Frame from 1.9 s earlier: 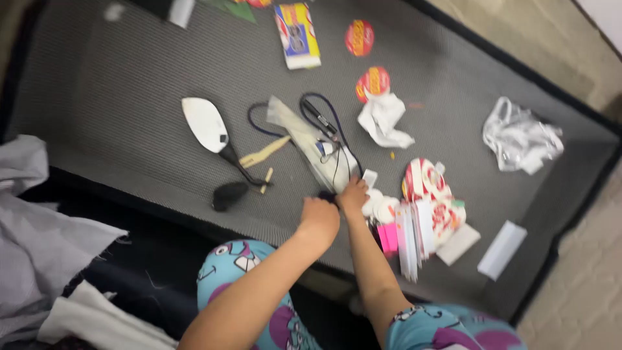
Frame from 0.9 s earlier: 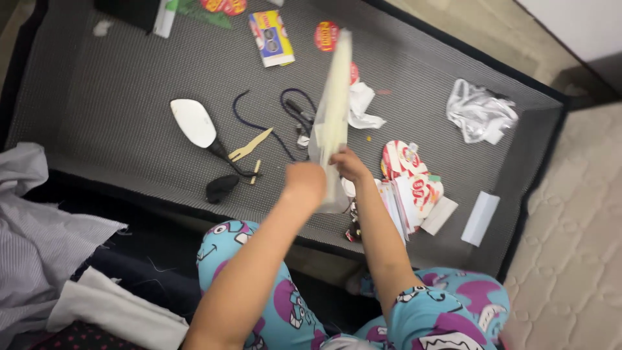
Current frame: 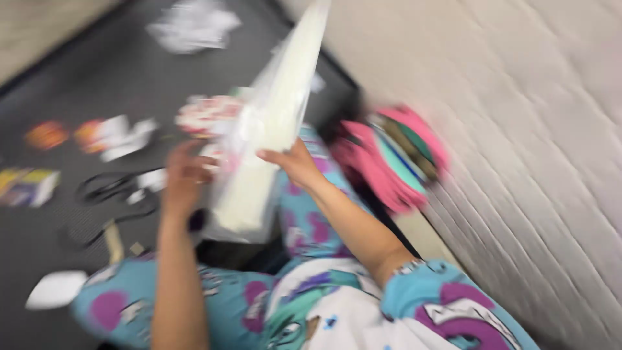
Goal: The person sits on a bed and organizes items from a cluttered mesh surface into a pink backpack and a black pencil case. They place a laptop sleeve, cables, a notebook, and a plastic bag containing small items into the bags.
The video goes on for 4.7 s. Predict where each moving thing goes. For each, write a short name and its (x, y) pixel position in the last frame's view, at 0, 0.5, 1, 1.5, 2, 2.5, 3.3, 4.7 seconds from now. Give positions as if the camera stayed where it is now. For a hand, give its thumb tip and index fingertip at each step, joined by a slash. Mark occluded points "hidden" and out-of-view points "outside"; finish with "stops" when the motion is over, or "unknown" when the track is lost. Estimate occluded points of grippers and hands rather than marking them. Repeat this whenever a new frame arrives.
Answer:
clear plastic bag of white strips: (272, 126) (541, 216) (467, 188) (389, 175) (372, 163) (354, 170) hidden hidden
pink backpack: (394, 158) (394, 158) (458, 201) (460, 195) (450, 188) (423, 191) (384, 250) hidden
left hand: (203, 164)/(202, 145) (369, 177)/(360, 165) (365, 201)/(359, 200) (369, 199)/(360, 198) (369, 197)/(363, 192) (371, 202)/(362, 195) (353, 215)/(350, 200) (147, 184)/(142, 186)
right hand: (261, 155)/(264, 130) (463, 192)/(468, 191) (426, 186)/(428, 184) (364, 192)/(372, 177) (362, 180)/(361, 177) (350, 186)/(349, 180) (364, 204)/(357, 177) (162, 195)/(160, 187)

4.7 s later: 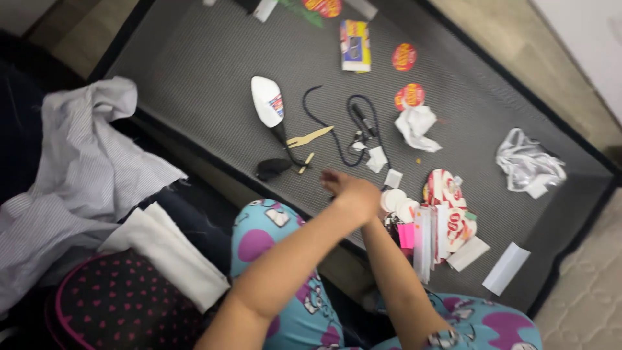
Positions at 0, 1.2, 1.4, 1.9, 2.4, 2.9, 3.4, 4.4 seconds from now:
black side mirror with stem: (271, 110) (443, 149) (553, 244) outside outside outside outside (494, 349)
pink backpack: hidden outside outside outside outside outside outside (451, 325)
left hand: (355, 196)/(345, 188) (385, 209)/(372, 201) (429, 244)/(435, 221) outside outside (416, 303)/(410, 292) (417, 318)/(426, 313) (417, 313)/(413, 296)
right hand: (326, 185)/(325, 172) (440, 209)/(433, 219) (492, 294)/(472, 295) outside outside outside outside (474, 328)/(472, 326)

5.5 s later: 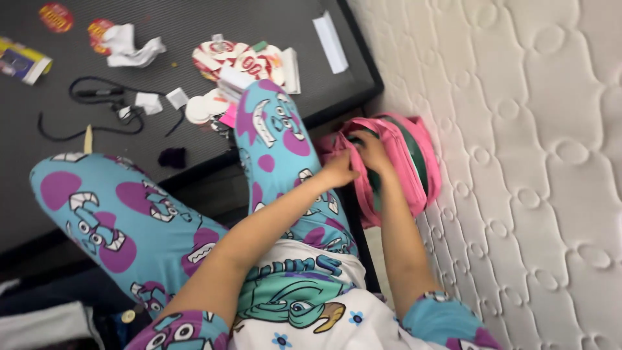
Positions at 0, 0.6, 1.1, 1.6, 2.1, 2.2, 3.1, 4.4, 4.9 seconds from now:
pink backpack: (387, 167) (426, 160) (426, 160) (426, 160) (426, 160) (426, 160) (426, 160) hidden hidden
black pencil case with pink dots and trim: hidden hidden hidden hidden hidden hidden (20, 347) outside (101, 339)
left hand: (358, 173)/(356, 157) (196, 140)/(191, 126) (200, 159)/(192, 138) (189, 164)/(183, 147) (185, 172)/(177, 158) (186, 168)/(177, 155) (192, 179)/(181, 160) (114, 344)/outside (136, 331)/(107, 347)
right hand: (355, 145)/(351, 134) (302, 141)/(298, 128) (268, 100)/(266, 89) (278, 64)/(278, 49) (286, 57)/(282, 44) (290, 57)/(290, 53) (154, 99)/(161, 105) (99, 304)/(101, 306) (58, 334)/(80, 317)

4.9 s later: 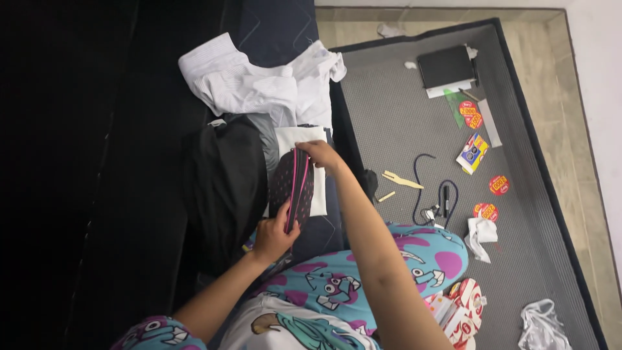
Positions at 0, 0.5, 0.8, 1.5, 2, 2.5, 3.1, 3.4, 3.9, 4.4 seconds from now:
black pencil case with pink dots and trim: (293, 188) (290, 200) (288, 205) (288, 194) (291, 190) (298, 186) (294, 180) (296, 188) (295, 191) (284, 173)
small green eraser: hidden (303, 150) (303, 205) (295, 255) (282, 214) (292, 204) (292, 204) hidden hidden hidden
left hand: (296, 223)/(290, 199) (292, 222)/(282, 199) (275, 205)/(268, 186) (279, 189)/(273, 161) (277, 185)/(270, 161) (279, 235)/(283, 226) (294, 234)/(278, 237) (296, 238)/(279, 241) (292, 243)/(272, 245) (349, 266)/(336, 258)
right hand: (296, 145)/(297, 153) (286, 150)/(291, 154) (281, 203)/(284, 200) (284, 265)/(284, 252) (287, 231)/(291, 206) (284, 242)/(297, 249) (296, 228)/(300, 229) (304, 178)/(306, 179) (314, 142)/(314, 148) (342, 174)/(342, 174)

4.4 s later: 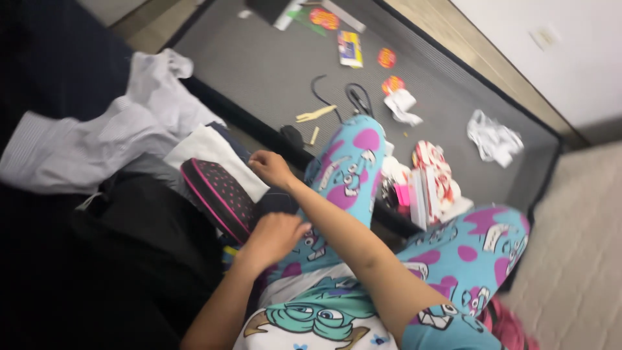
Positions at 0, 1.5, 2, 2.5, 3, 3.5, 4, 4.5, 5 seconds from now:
thin black cable: (354, 127) (354, 127) (353, 121) (346, 108) (289, 136) (262, 311) hidden hidden hidden
black and gray zippered bag: (146, 243) (146, 243) (146, 243) (146, 243) (146, 243) (146, 243) (146, 243) (165, 249) (180, 246)
left hand: (309, 229)/(297, 232) (347, 118)/(347, 118) (345, 103)/(344, 105) (334, 100)/(334, 100) (287, 182)/(269, 167) (276, 304)/(259, 281) (275, 322)/(265, 319) (237, 325)/(243, 312) (236, 321)/(242, 318)
right hand: (252, 164)/(253, 163) (339, 112)/(337, 112) (351, 135)/(354, 132) (348, 113)/(347, 115) (300, 142)/(298, 140) (285, 302)/(277, 301) (277, 345)/(246, 335) (245, 340)/(231, 345) (262, 337)/(252, 347)

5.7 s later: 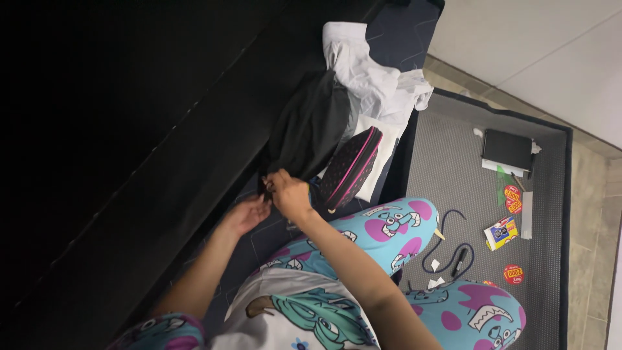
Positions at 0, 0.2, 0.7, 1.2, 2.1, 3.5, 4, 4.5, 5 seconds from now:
black and gray zippered bag: (309, 126) (312, 140) (310, 131) (313, 123) (310, 127) hidden hidden hidden (306, 125)
black marker: (459, 261) (459, 261) (459, 261) (459, 261) (459, 261) (459, 261) (440, 273) (431, 259) (406, 197)
left hand: (261, 196)/(263, 195) (268, 214)/(270, 216) (310, 140)/(296, 117) (284, 107)/(282, 104) (326, 79)/(315, 81) (385, 283)/(392, 278) (389, 283)/(397, 276) (394, 285)/(402, 277) (332, 217)/(334, 212)
right hand: (274, 187)/(268, 178) (315, 137)/(311, 131) (335, 94)/(334, 99) (308, 111)/(307, 112) (307, 135)/(308, 132) (399, 287)/(403, 290) (425, 282)/(433, 285) (414, 254)/(411, 253) (391, 194)/(398, 191)

